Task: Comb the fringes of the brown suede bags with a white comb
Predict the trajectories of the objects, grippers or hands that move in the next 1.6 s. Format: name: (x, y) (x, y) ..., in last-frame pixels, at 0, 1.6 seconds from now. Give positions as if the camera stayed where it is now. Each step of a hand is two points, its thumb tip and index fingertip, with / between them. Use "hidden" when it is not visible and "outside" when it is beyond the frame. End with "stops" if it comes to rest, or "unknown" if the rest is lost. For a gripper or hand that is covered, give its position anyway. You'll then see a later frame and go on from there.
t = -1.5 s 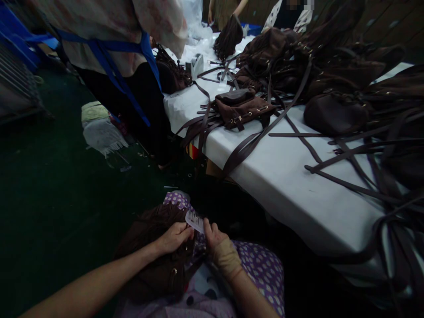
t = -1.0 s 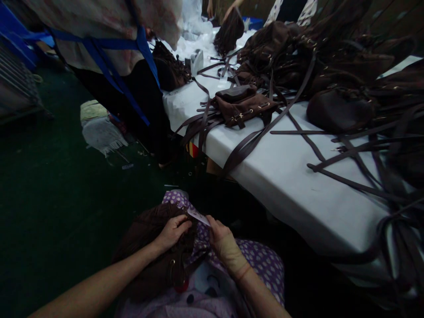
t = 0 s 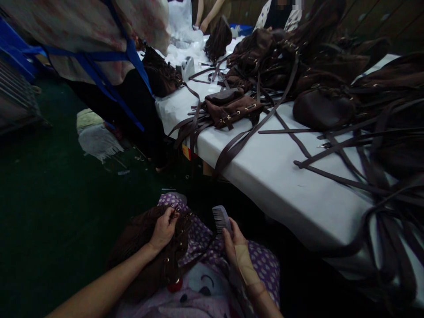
white comb: (223, 223) (232, 237)
left hand: (177, 214)/(178, 217) (189, 229)/(191, 227)
right hand: (225, 227)/(226, 217) (242, 243)/(235, 233)

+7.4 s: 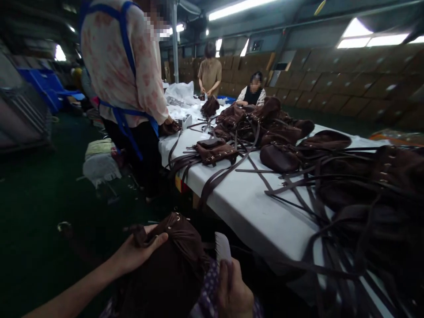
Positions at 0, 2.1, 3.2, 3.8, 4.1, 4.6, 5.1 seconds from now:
brown suede fringed bag: (167, 269) (166, 259) (191, 268) (143, 274) (136, 286) (126, 290) (139, 289)
white comb: (223, 252) (225, 232) (210, 213) (194, 224) (165, 230) (176, 252) (179, 249)
left hand: (168, 233)/(169, 231) (183, 217)/(182, 224) (180, 252)/(179, 249) (156, 229)/(152, 244) (159, 243)/(166, 236) (165, 246)/(156, 265) (176, 243)/(175, 249)
right hand: (223, 262)/(219, 259) (223, 245)/(219, 239) (230, 228)/(219, 215) (196, 236)/(192, 221) (170, 242)/(166, 231) (199, 257)/(185, 245) (197, 263)/(186, 246)

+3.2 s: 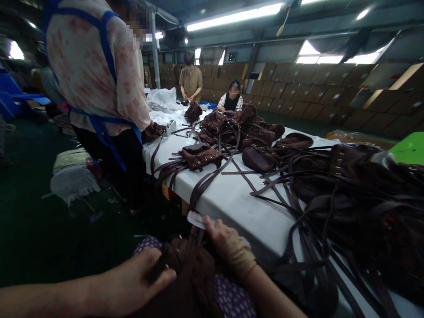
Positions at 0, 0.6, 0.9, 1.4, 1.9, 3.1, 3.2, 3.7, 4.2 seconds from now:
brown suede fringed bag: (182, 283) (130, 299) (121, 315) outside outside outside outside (130, 310) (138, 291)
white comb: (199, 221) (183, 234) (153, 245) (166, 266) (169, 262) (253, 292) (214, 274) (171, 277) (192, 243)
left hand: (170, 267)/(169, 264) (142, 246)/(139, 263) (147, 260)/(154, 251) (154, 262)/(144, 285) (165, 258)/(165, 264) (152, 271)/(144, 293) (161, 259)/(161, 276) (154, 235)/(157, 232) (151, 253)/(159, 247)
right hand: (218, 233)/(207, 221) (186, 247)/(181, 232) (159, 257)/(154, 246) (190, 268)/(175, 257) (188, 274)/(176, 258) (258, 305)/(246, 294) (225, 287)/(219, 285) (167, 289)/(165, 275) (196, 249)/(195, 250)

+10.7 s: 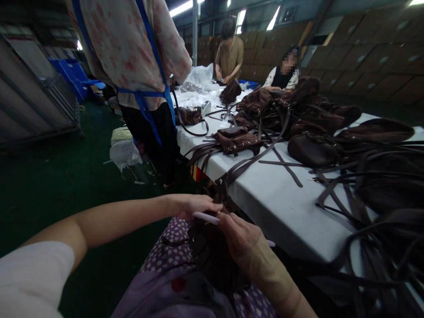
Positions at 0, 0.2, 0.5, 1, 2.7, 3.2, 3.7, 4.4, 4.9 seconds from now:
brown suede fringed bag: (215, 252) (225, 222) (226, 221) (245, 171) (262, 174) (261, 185) (317, 144) (313, 163) (270, 168)
white comb: (209, 218) (207, 244) (210, 246) (193, 257) (263, 199) (339, 224) outside (351, 219) (253, 269)
left hand: (227, 208)/(221, 219) (228, 193)/(221, 202) (238, 186)/(232, 196) (249, 147)/(251, 144) (318, 110)/(299, 119) (302, 117)/(289, 122) (420, 13)/(364, 44) unknown
right hand: (226, 226)/(217, 222) (223, 253)/(219, 255) (222, 256)/(220, 258) (217, 258)/(224, 264) (271, 208)/(280, 219) unknown

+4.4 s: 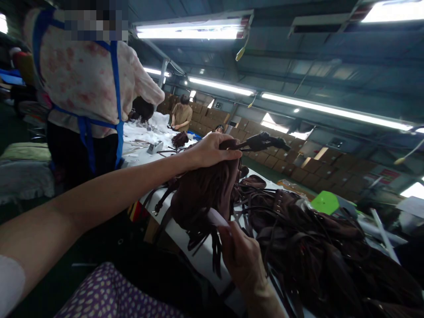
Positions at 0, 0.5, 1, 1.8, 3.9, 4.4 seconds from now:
brown suede fringed bag: (204, 193) (194, 197) (139, 276) (139, 245) (129, 286) outside
white comb: (218, 219) (174, 263) (197, 251) (158, 309) (182, 261) (156, 257)
left hand: (241, 152)/(235, 153) (208, 151)/(205, 154) (167, 226)/(171, 212) (146, 226)/(145, 231) (144, 239)/(147, 214) (145, 304)/(148, 307)
right hand: (224, 228)/(222, 233) (184, 265)/(181, 260) (201, 247)/(192, 257) (159, 295)/(169, 310) (188, 260)/(179, 265) (162, 255)/(153, 263)

